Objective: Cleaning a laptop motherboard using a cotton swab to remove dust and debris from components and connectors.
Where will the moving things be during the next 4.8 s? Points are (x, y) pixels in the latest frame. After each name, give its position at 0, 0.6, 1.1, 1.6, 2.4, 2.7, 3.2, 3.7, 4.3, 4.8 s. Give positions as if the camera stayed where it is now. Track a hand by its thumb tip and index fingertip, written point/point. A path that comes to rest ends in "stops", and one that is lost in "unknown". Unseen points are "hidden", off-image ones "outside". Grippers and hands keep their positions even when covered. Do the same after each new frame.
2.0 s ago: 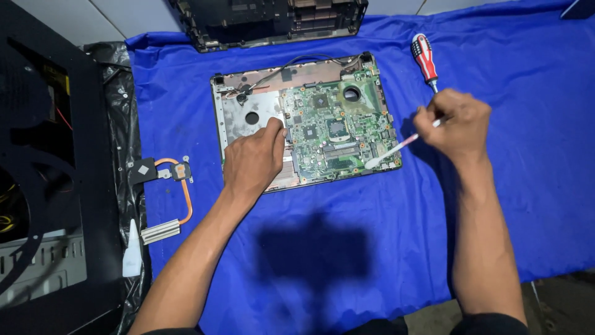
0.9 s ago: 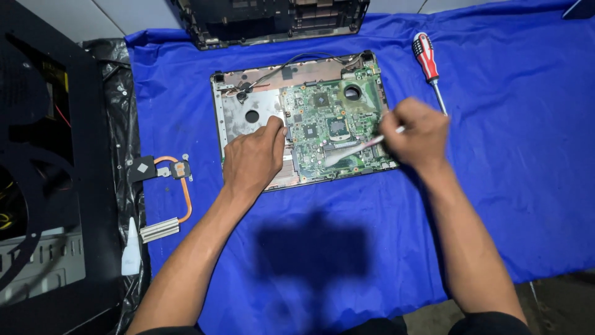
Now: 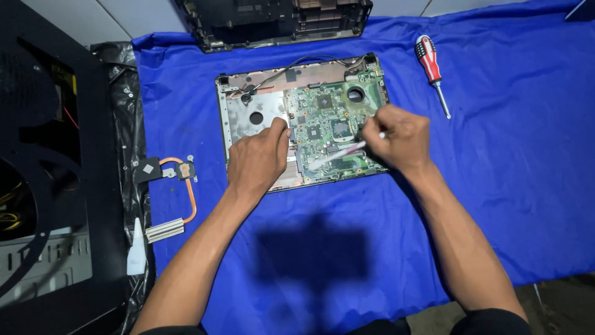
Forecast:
white and pink toothbrush: (347, 151) (356, 141) (352, 155) (354, 145) (371, 139) (389, 131) (361, 131) (353, 141) (357, 125) (338, 137)
right hand: (369, 116)/(385, 135) (378, 108)/(396, 127) (371, 127)/(392, 144) (378, 116)/(392, 134) (391, 118)/(409, 133) (411, 108)/(431, 121) (378, 111)/(399, 129) (370, 119)/(393, 136) (376, 106)/(394, 126) (345, 136)/(348, 134)

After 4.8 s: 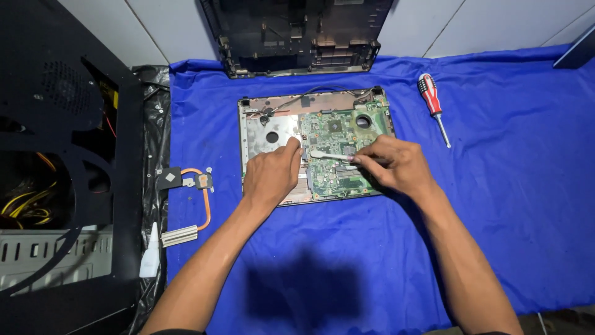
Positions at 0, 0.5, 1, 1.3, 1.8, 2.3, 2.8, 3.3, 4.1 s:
white and pink toothbrush: (347, 158) (349, 137) (333, 139) (343, 138) (334, 147) (340, 134) (356, 126) (349, 136) (345, 138)
right hand: (354, 157)/(357, 156) (355, 147)/(352, 142) (347, 152)/(339, 145) (353, 152)/(346, 142) (333, 157)/(328, 148) (348, 146)/(342, 138) (365, 140)/(363, 131) (344, 151)/(347, 137) (335, 161)/(339, 143)

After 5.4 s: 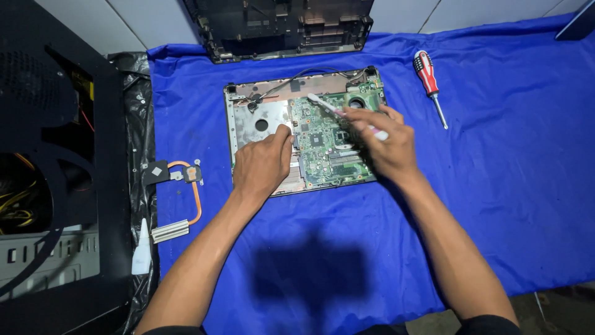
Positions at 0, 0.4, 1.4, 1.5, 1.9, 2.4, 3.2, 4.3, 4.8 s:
white and pink toothbrush: (347, 116) (378, 116) (381, 119) (388, 116) (381, 122) (370, 121) (365, 129) (355, 122) (330, 126)
right hand: (353, 123)/(347, 116) (391, 111)/(379, 113) (402, 109)/(390, 115) (410, 107)/(401, 111) (402, 120)/(397, 117) (398, 115)/(407, 128) (392, 119)/(404, 133) (381, 115)/(394, 132) (347, 131)/(343, 125)

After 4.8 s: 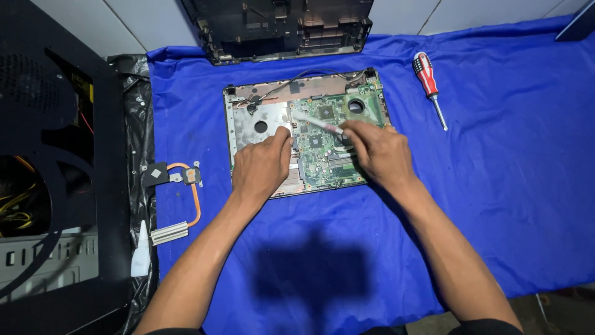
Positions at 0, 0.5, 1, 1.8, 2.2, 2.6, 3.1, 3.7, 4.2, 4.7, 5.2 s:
white and pink toothbrush: (330, 128) (326, 128) (350, 116) (353, 123) (367, 115) (396, 100) (402, 97) (396, 104) (368, 120) (383, 128) (382, 122)
right hand: (347, 132)/(343, 126) (342, 136)/(339, 130) (369, 122)/(371, 121) (374, 129)/(374, 128) (386, 121)/(389, 121) (412, 108)/(416, 112) (416, 101)/(419, 106) (416, 107)/(420, 117) (392, 118)/(403, 133) (402, 124)/(418, 137) (400, 114)/(410, 122)

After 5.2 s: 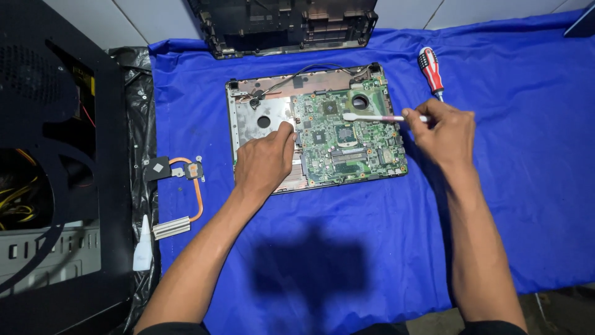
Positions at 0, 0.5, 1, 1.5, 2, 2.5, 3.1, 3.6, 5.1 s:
white and pink toothbrush: (386, 118) (368, 129) (372, 129) (359, 135) (344, 137) (361, 136) (353, 146) stops
right hand: (404, 111)/(414, 118) (386, 121)/(399, 132) (398, 117)/(409, 129) (387, 120)/(397, 132) (367, 120)/(384, 141) (385, 114)/(404, 135) (375, 125)/(391, 142) (377, 120)/(397, 136) (374, 119)/(389, 135)

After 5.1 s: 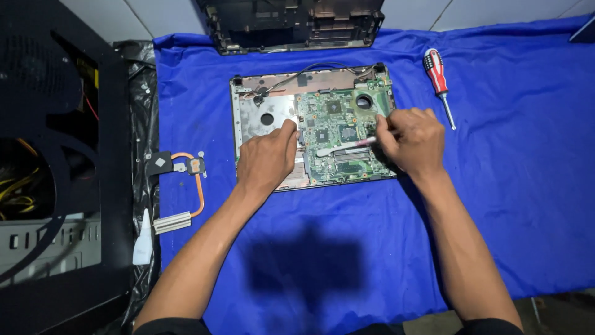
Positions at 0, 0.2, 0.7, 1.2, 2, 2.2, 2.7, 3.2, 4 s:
white and pink toothbrush: (358, 143) (353, 147) (411, 135) (371, 141) (406, 132) (427, 129) (404, 130) (428, 132) (414, 141)
right hand: (378, 118)/(393, 135) (374, 127)/(389, 142) (432, 114)/(442, 129) (387, 122)/(408, 139) (428, 110)/(441, 125) (444, 108)/(457, 120) (419, 107)/(433, 124) (452, 111)/(458, 127) (437, 113)/(448, 128)

